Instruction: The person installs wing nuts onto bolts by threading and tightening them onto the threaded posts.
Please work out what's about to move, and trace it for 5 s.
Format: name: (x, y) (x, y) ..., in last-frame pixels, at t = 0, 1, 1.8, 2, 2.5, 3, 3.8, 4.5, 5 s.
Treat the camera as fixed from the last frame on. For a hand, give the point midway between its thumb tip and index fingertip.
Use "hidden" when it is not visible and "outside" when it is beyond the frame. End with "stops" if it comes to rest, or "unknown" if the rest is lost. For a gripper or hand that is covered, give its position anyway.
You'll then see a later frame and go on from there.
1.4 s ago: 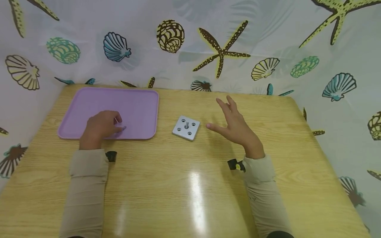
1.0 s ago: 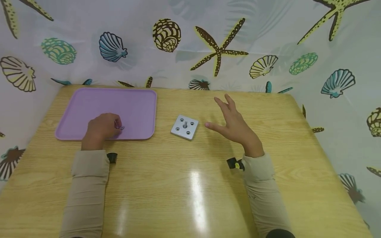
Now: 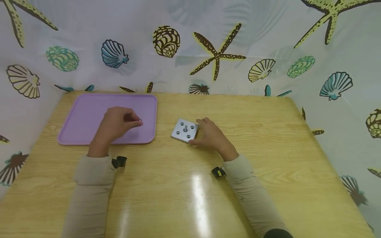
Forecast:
small metal wing nut: (141, 120) (177, 122) (184, 126) stops
left hand: (144, 124) (178, 120) (185, 125) (187, 123) (188, 124) (187, 123) (184, 126) stops

